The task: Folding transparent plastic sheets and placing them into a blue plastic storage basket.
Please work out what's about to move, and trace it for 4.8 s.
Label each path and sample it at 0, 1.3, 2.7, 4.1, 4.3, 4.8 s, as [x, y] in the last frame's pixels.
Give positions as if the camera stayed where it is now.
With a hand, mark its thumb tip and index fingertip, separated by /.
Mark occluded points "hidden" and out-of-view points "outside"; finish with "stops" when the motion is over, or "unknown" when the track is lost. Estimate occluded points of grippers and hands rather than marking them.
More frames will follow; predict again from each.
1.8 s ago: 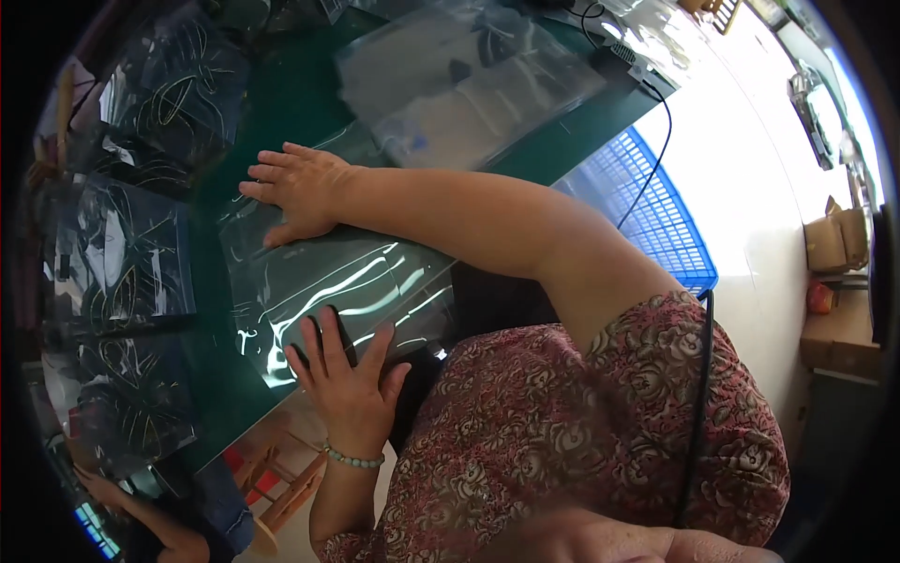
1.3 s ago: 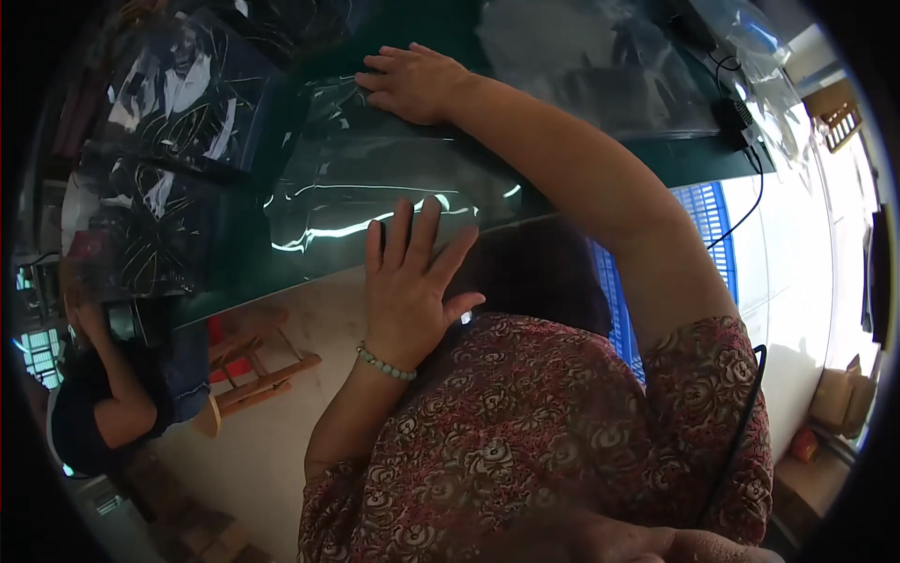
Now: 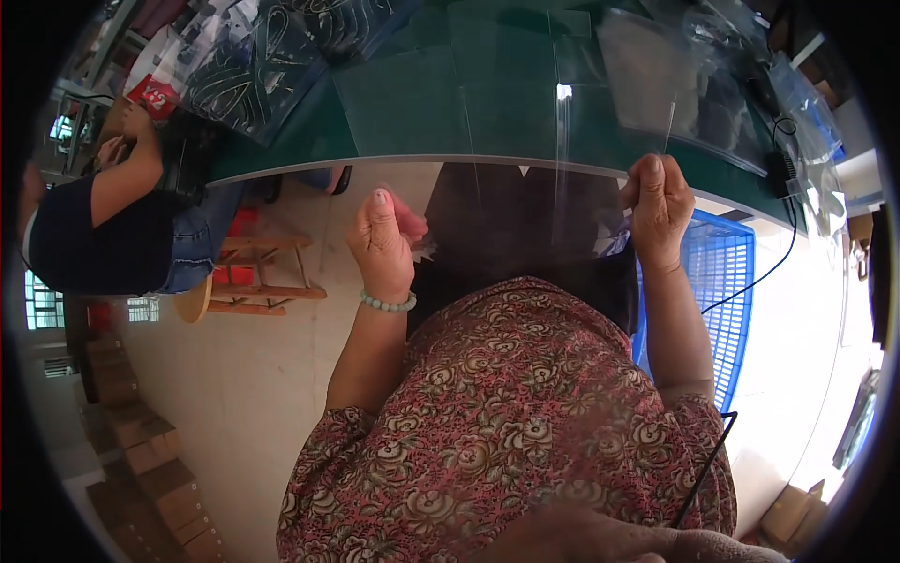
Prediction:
transparent plastic box sheet: [506, 155] [567, 207] [584, 212] [541, 218] [543, 213] [556, 207]
left hand: [369, 194]/[403, 205] [525, 262]/[539, 210] [479, 208]/[483, 191] [487, 244]/[493, 223] [486, 241]/[490, 237] [483, 275]/[488, 256]
right hand: [653, 150]/[632, 175] [613, 262]/[623, 201] [668, 244]/[665, 213] [604, 262]/[608, 235] [604, 259]/[616, 244] [569, 270]/[582, 261]

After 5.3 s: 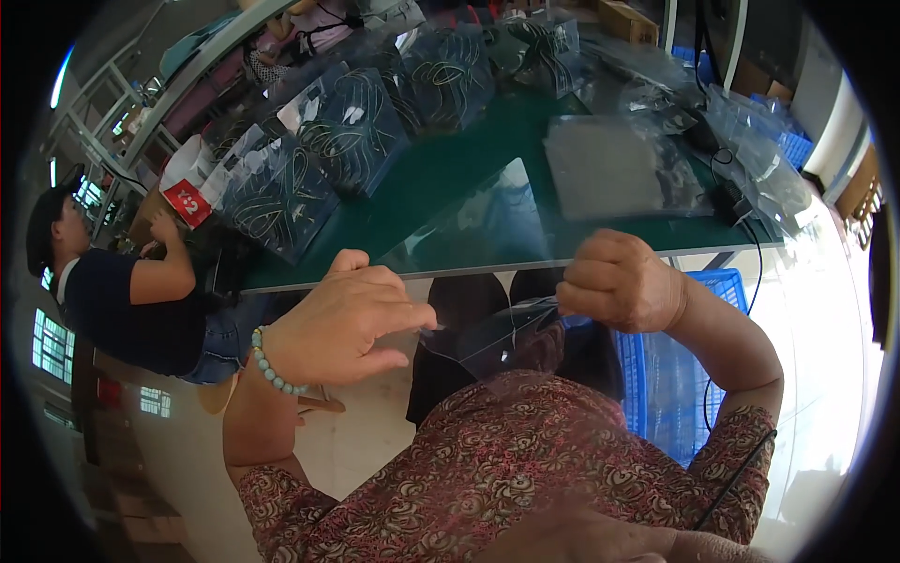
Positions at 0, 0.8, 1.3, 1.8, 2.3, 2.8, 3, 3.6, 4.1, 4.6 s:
transparent plastic box sheet: [485, 281] [504, 301] [515, 316] [514, 295] [505, 311] [475, 283] [475, 263] [503, 304] [499, 327] [495, 344]
left hand: [403, 374]/[428, 332] [455, 300]/[470, 282] [490, 331]/[487, 304] [488, 323]/[484, 318] [447, 372]/[440, 225] [391, 292]/[389, 237] [385, 293]/[364, 277] [469, 326]/[457, 318] [448, 335]/[427, 260] [447, 344]/[455, 327]
right hand: [571, 308]/[569, 296] [561, 281]/[547, 260] [555, 325]/[547, 292] [550, 314]/[554, 306] [576, 349]/[575, 343] [574, 328]/[566, 323] [571, 267]/[558, 256] [588, 289]/[571, 255] [584, 285]/[586, 250] [563, 360]/[556, 311]

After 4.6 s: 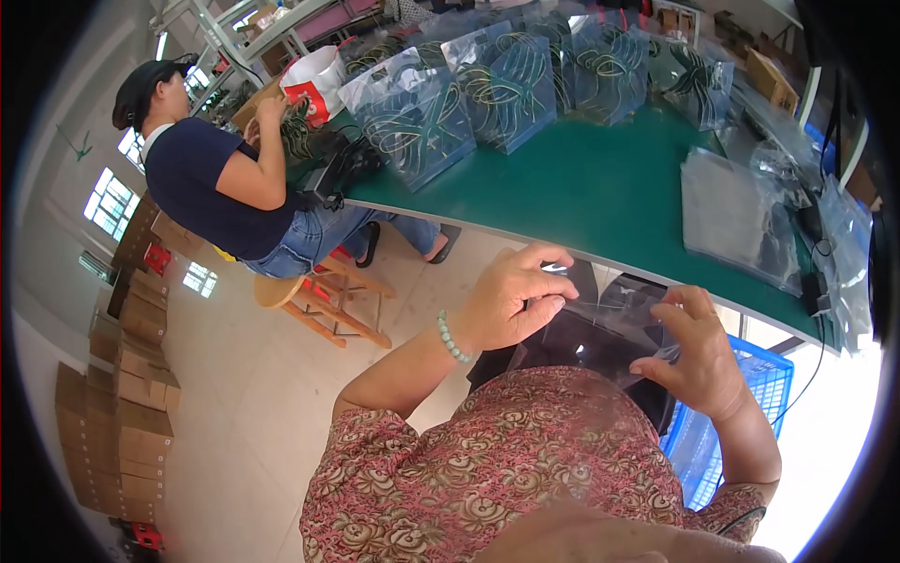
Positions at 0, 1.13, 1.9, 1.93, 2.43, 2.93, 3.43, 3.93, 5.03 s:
transparent plastic box sheet: [598, 324] [603, 309] [614, 326] [614, 326] [604, 328] [618, 352] [620, 354] [616, 357] [643, 343]
left hand: [555, 307]/[569, 294] [579, 321]/[559, 308] [591, 361]/[577, 337] [587, 361]/[577, 335] [594, 325]/[609, 266] [583, 387]/[594, 358] [589, 402]/[613, 377] [552, 415]/[641, 367] [536, 426]/[619, 400]
right hand: [646, 362]/[660, 315] [648, 342]/[645, 329] [632, 348]/[623, 334] [631, 349]/[619, 332] [656, 345]/[650, 326] [639, 315]/[642, 282] [633, 346]/[629, 299] [650, 322]/[650, 293] [668, 273]/[662, 269]

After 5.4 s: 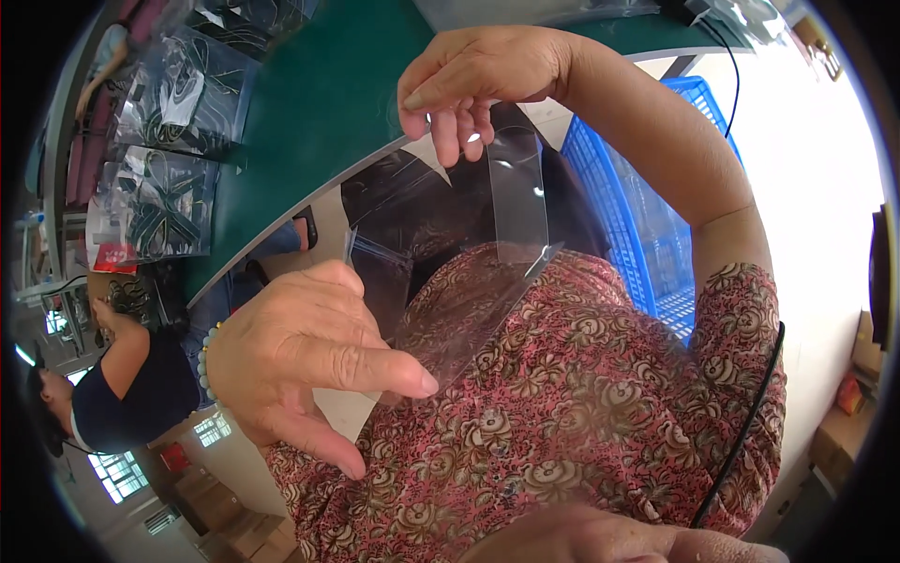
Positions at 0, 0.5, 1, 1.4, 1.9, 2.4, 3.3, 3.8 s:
transparent plastic box sheet: [450, 239] [454, 215] [420, 207] [432, 206] [452, 167] [441, 173] [390, 226] [396, 216]
left hand: [361, 480]/[408, 383] [415, 159]/[376, 89] [329, 166]/[306, 116] [292, 225]/[300, 205] [341, 288]/[353, 264] [405, 234]/[408, 157] [491, 234]/[469, 185] [481, 219]/[453, 145]
right hand: [406, 103]/[426, 140] [406, 103]/[421, 129] [394, 140]/[420, 108] [443, 162]/[420, 97] [500, 86]/outside [461, 123]/[442, 34] [481, 171]/[372, 79] [463, 170]/[392, 86]

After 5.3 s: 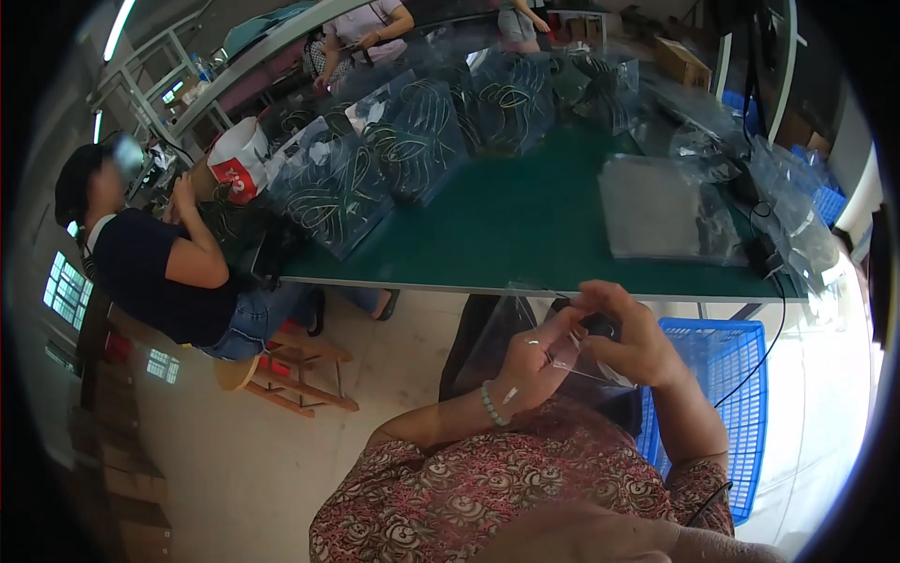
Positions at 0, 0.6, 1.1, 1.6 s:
left hand: [574, 343]/[580, 329] [582, 350]/[579, 339] [582, 339]/[581, 321] [574, 325]/[570, 306]
right hand: [587, 346]/[581, 288] [615, 313]/[612, 308] [611, 300]/[609, 298] [591, 312]/[586, 316]

